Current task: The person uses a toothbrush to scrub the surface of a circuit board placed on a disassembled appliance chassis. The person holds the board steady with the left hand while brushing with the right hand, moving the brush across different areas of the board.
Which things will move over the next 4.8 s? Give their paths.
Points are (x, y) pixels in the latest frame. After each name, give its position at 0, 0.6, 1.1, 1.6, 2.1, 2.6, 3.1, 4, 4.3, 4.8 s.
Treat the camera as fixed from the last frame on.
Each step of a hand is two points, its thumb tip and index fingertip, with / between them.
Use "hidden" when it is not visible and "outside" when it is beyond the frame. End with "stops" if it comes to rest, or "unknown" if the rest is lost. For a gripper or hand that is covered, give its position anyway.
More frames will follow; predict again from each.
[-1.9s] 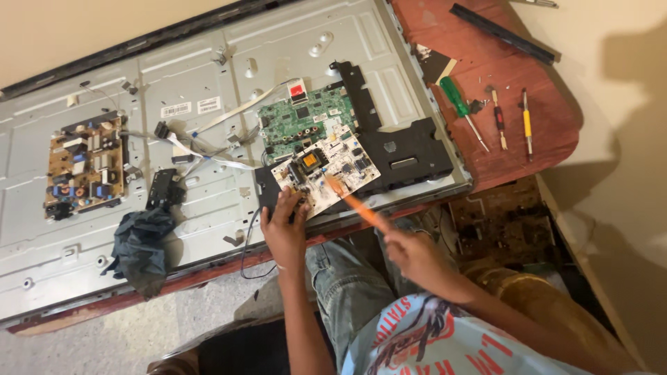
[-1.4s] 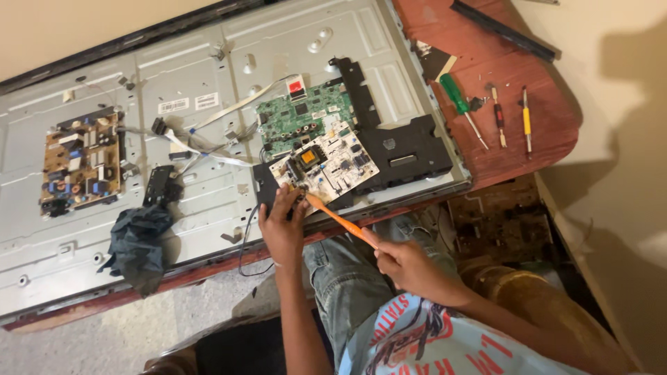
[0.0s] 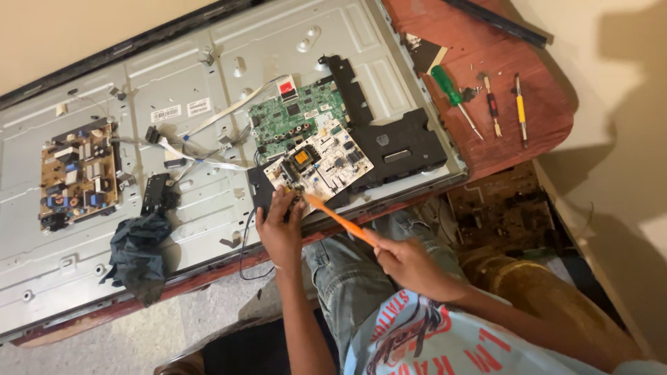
orange toothbrush: (345, 223) (348, 220) (347, 220) (347, 219) (363, 217) (345, 213) (358, 225) (353, 213) (352, 208) (345, 220)

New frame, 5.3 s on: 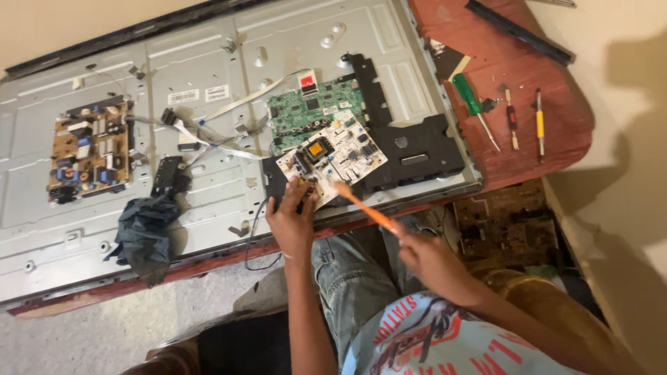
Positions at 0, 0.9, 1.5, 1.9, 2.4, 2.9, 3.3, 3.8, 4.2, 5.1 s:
orange toothbrush: (373, 214) (363, 204) (375, 218) (372, 219) (375, 213) (364, 207) (362, 212) (370, 215) (364, 219) (361, 205)
left hand: (317, 196)/(308, 185) (314, 197)/(306, 186) (315, 197)/(306, 185) (313, 195)/(305, 184) (315, 196)/(307, 185) (308, 195)/(303, 184) stops
right hand: (399, 250)/(389, 219) (394, 243)/(388, 222) (398, 245)/(390, 222) (398, 245)/(390, 223) (401, 242)/(392, 220) (397, 241)/(390, 220) (395, 236)/(382, 221) (399, 234)/(392, 223) (392, 248)/(383, 227) (389, 232)/(380, 239)

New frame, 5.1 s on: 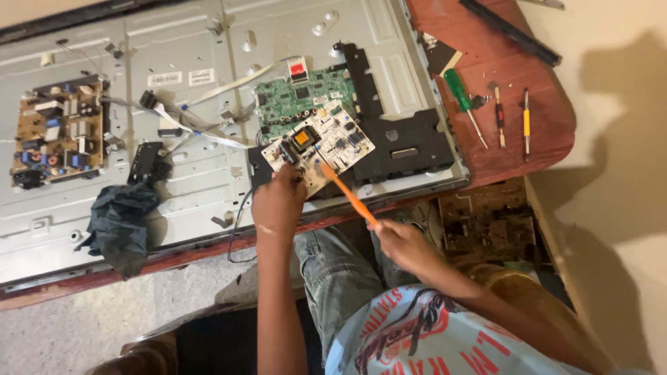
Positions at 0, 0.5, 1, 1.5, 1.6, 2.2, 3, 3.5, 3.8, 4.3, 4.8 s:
orange toothbrush: (353, 199) (348, 198) (345, 202) (352, 223) (356, 195) (350, 211) (341, 200) (347, 207) (344, 197) (349, 212) (352, 197)
right hand: (382, 226)/(371, 233) (375, 229)/(373, 246) (372, 224)/(379, 244) (374, 232)/(378, 253) (381, 225)/(383, 246) (377, 228)/(385, 250) (370, 222)/(380, 243) stops

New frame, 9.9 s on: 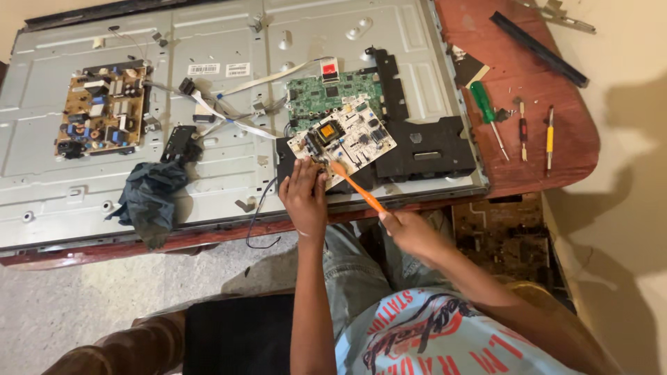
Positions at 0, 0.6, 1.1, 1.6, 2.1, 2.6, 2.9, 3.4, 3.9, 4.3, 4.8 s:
orange toothbrush: (363, 193) (370, 202) (370, 204) (373, 191) (362, 190) (372, 201) (364, 193) (371, 202) (370, 198) (370, 194) (365, 189)

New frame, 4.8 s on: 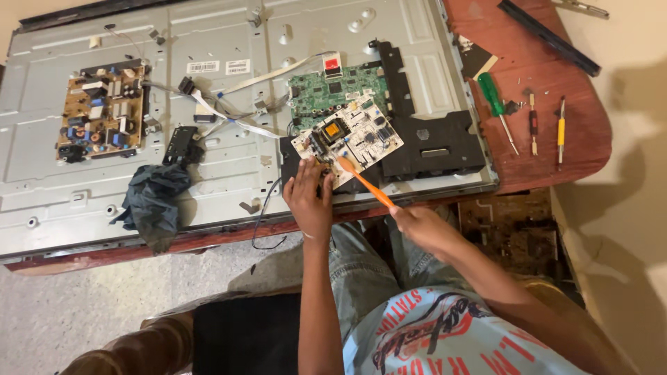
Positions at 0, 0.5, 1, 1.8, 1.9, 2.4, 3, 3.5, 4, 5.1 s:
orange toothbrush: (370, 186) (365, 186) (365, 197) (369, 186) (374, 197) (374, 199) (371, 187) (370, 185) (361, 180) (381, 196)
right hand: (397, 212)/(406, 237) (391, 214)/(402, 239) (387, 217)/(400, 242) (397, 213)/(409, 237) (400, 217)/(413, 241) (398, 220)/(408, 243) (394, 214)/(403, 237) (395, 210)/(404, 235) (384, 209)/(397, 235) (407, 213)/(423, 236)

